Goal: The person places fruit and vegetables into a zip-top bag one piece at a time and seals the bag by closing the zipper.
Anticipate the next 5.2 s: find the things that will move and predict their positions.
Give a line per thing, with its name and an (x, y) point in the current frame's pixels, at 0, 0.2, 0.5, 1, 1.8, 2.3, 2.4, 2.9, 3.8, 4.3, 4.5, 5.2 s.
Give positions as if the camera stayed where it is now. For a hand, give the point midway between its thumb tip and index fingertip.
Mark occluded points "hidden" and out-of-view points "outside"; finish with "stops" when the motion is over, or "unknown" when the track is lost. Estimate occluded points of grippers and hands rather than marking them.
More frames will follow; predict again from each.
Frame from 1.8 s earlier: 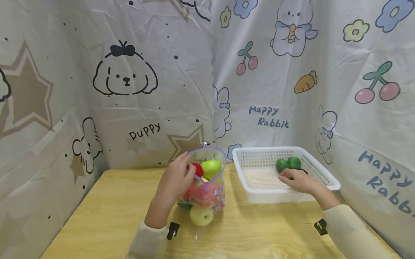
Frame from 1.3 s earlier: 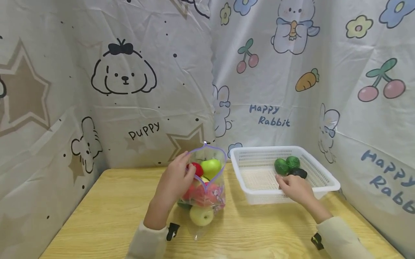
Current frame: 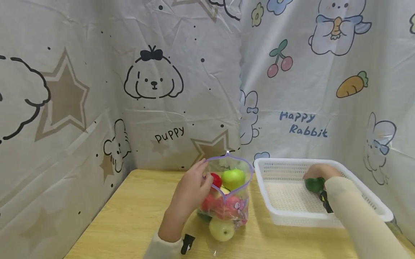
green avocado: (310, 185) (309, 185) (307, 185) (307, 173) (268, 148) (242, 163) (241, 164) (235, 179) stops
green avocado: (330, 181) (330, 181) (330, 181) (330, 181) (330, 181) (330, 181) (330, 181) (330, 181) (330, 181) (330, 181) (327, 182) (317, 185)

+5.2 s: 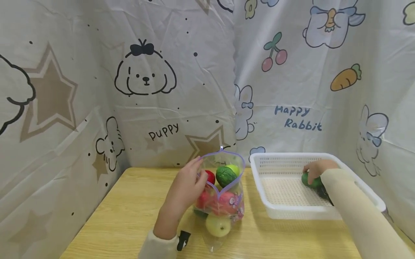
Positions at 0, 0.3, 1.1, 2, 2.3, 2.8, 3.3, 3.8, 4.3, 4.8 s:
green avocado: (311, 179) (312, 179) (290, 154) (248, 152) (241, 157) (249, 155) (254, 154) (250, 157) (250, 155) (221, 179)
right hand: (300, 177) (300, 177) (279, 155) (244, 155) (238, 158) (243, 156) (249, 156) (246, 158) (247, 155) (234, 173)

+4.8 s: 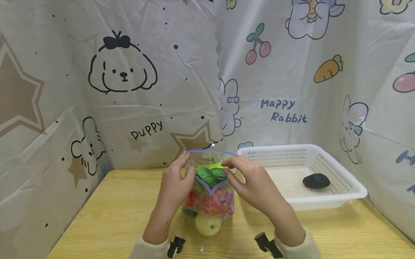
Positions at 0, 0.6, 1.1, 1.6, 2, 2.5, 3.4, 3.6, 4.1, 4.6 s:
black avocado: (316, 181) (316, 181) (316, 181) (309, 180) (308, 179) (307, 181) (305, 184) (302, 185) (288, 186) (286, 186)
right hand: (218, 169) (241, 157) (301, 160) (304, 172) (302, 174) unknown

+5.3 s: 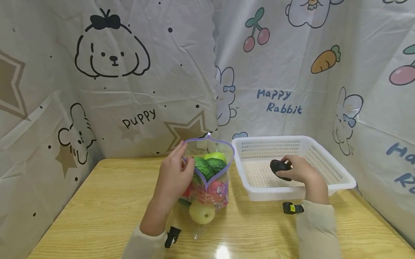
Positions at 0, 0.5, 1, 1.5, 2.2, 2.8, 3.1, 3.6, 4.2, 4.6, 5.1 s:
black avocado: (281, 170) (267, 141) (226, 143) (219, 148) (213, 154) (200, 152) (200, 152) (193, 151) (191, 159) (183, 169) (183, 171)
left hand: (186, 149) (186, 149) (186, 149) (187, 149) (187, 150) (187, 149) (184, 150) (178, 148) (168, 146) (173, 148) (160, 142)
right hand: (271, 167) (258, 141) (221, 143) (213, 147) (213, 145) (212, 158) (203, 191) (213, 171) (224, 165) (217, 176) (240, 146)

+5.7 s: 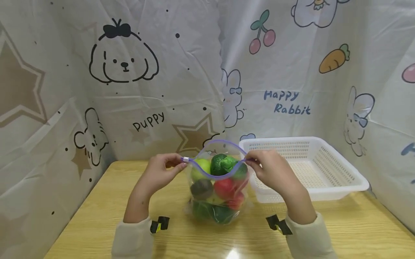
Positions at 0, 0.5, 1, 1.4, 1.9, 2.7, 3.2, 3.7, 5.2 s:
clear zip-top bag with purple zipper: (217, 185) (220, 177) (221, 188) (220, 180) (222, 192) (215, 185) (217, 188) (219, 182) (217, 184)
black avocado: (202, 189) (201, 177) (204, 193) (201, 183) (208, 195) (196, 189) (197, 193) (200, 187) (195, 183)
left hand: (184, 164) (174, 151) (189, 162) (183, 160) (187, 164) (179, 163) (183, 162) (182, 159) (205, 182)
right hand: (239, 161) (253, 143) (239, 160) (245, 152) (246, 154) (238, 159) (242, 158) (244, 151) (226, 175)

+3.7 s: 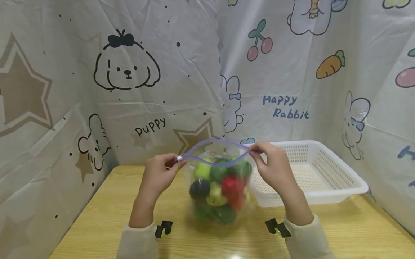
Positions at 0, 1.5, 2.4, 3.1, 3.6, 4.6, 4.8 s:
clear zip-top bag with purple zipper: (219, 184) (216, 187) (216, 187) (211, 192) (214, 191) (219, 191) (220, 190)
black avocado: (200, 189) (195, 186) (194, 193) (188, 196) (190, 196) (197, 195) (199, 191)
left hand: (182, 162) (205, 185) (194, 164) (186, 155) (194, 200) (202, 205) (202, 201)
right hand: (243, 154) (226, 178) (226, 168) (229, 157) (232, 153) stops

